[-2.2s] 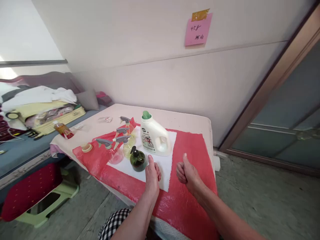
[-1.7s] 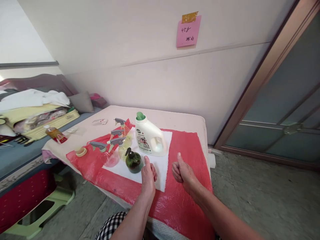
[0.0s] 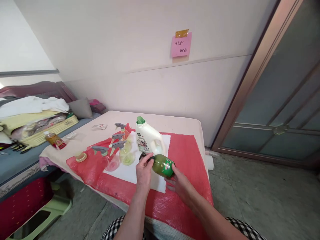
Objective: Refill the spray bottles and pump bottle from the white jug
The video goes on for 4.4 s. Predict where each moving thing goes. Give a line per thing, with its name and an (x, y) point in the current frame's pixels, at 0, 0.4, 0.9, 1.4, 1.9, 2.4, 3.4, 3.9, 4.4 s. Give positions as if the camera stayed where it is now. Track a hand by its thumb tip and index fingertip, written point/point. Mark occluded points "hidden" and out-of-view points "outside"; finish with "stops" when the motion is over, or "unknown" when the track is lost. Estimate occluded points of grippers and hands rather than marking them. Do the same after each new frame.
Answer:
green pump bottle: (163, 166) (164, 168) (163, 169) (161, 165) (160, 168) (161, 170) (161, 170) (161, 172) hidden
black pump head with tube: (145, 156) (146, 154) (144, 153) (141, 155) (139, 152) (141, 151) (141, 153) (133, 155) (108, 166)
left hand: (153, 159)/(153, 154) (153, 158)/(152, 156) (152, 156)/(155, 153) (146, 154)/(151, 154) (146, 153)/(149, 152) (147, 154)/(150, 154) (147, 154)/(151, 154) (137, 153)/(140, 154) (111, 160)/(115, 158)
right hand: (172, 163)/(167, 166) (171, 165)/(166, 166) (169, 167)/(164, 165) (164, 177)/(170, 162) (175, 163)/(161, 165) (173, 164)/(165, 164) (161, 182)/(167, 160) (165, 186)/(166, 163) unknown

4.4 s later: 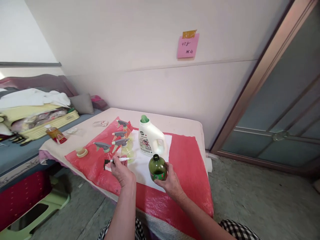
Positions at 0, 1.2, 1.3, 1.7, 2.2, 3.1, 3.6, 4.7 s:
black pump head with tube: (110, 162) (109, 159) (110, 158) (150, 163) (166, 166) (163, 164) stops
white jug with green spout: (151, 138) (160, 140) (165, 141) (190, 143) (191, 148) (185, 147) stops
left hand: (114, 156)/(117, 155) (113, 154)/(117, 154) (113, 153)/(118, 154) (157, 162)/(153, 161) (176, 169)/(174, 164) (173, 167)/(171, 163) stops

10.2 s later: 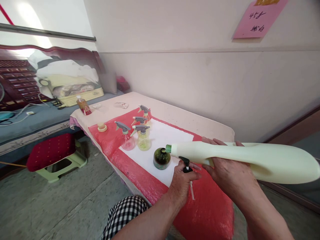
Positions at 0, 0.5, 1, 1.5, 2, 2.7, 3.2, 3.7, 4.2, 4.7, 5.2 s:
green pump bottle: (162, 159) (162, 159) (162, 159) (162, 159) (162, 159) (162, 159) (162, 159) (163, 159) (178, 156) (181, 155) (179, 158)
black pump head with tube: (186, 167) (187, 166) (185, 166) (183, 163) (181, 160) (139, 137) (162, 139) (161, 145) (164, 142) (165, 139) (168, 141)
white jug with green spout: (236, 157) (237, 158) (233, 157) (187, 133) (172, 128) stops
left hand: (201, 176)/(199, 169) (201, 176)/(199, 170) (199, 175)/(197, 168) (193, 168)/(192, 166) (190, 165)/(189, 163) (143, 132)/(144, 134) (170, 140)/(166, 140) (172, 156)/(166, 147) (176, 145)/(172, 140) (171, 140)/(170, 138) (173, 142)/(173, 140)
right hand: (208, 155)/(202, 140) (207, 155)/(201, 140) (206, 157)/(206, 142) (182, 135)/(189, 136) (175, 144)/(177, 141) (175, 171)/(174, 161) (169, 171)/(172, 155) (171, 174)/(174, 157) (189, 167)/(191, 150) (190, 168)/(198, 150) (200, 158)/(191, 152)

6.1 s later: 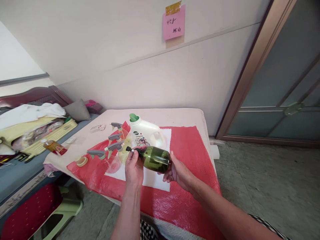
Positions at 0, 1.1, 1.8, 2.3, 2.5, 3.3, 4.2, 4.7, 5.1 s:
green pump bottle: (157, 159) (156, 157) (156, 159) (155, 161) (157, 162) (156, 159) (154, 163) stops
right hand: (170, 151)/(159, 161) (166, 158)/(163, 152) (166, 155)/(163, 152) (167, 156)/(162, 155) (170, 151)/(159, 161) (158, 172)/(163, 151) (166, 156)/(160, 155) (161, 164)/(157, 164) (165, 157)/(157, 164)

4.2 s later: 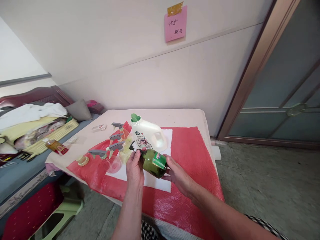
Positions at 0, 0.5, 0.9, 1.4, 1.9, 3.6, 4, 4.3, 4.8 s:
green pump bottle: (154, 163) (156, 166) (156, 165) (156, 165) (158, 170) (178, 131) stops
black pump head with tube: (135, 150) (136, 150) (138, 147) (136, 148) (144, 151) (180, 121) stops
left hand: (140, 150)/(142, 149) (139, 150)/(143, 151) (141, 149)/(144, 148) (141, 151)/(144, 149) (147, 151)/(148, 151) (182, 176)/(179, 162) (182, 176)/(181, 164) (161, 158)/(160, 152) (132, 155)/(126, 148)
right hand: (167, 156)/(161, 155) (163, 164)/(158, 164) (166, 157)/(158, 164) (167, 157)/(159, 159) (157, 183)/(158, 162) (177, 123)/(178, 123) (181, 131)/(183, 126) (181, 168)/(181, 158) (179, 173)/(178, 167)

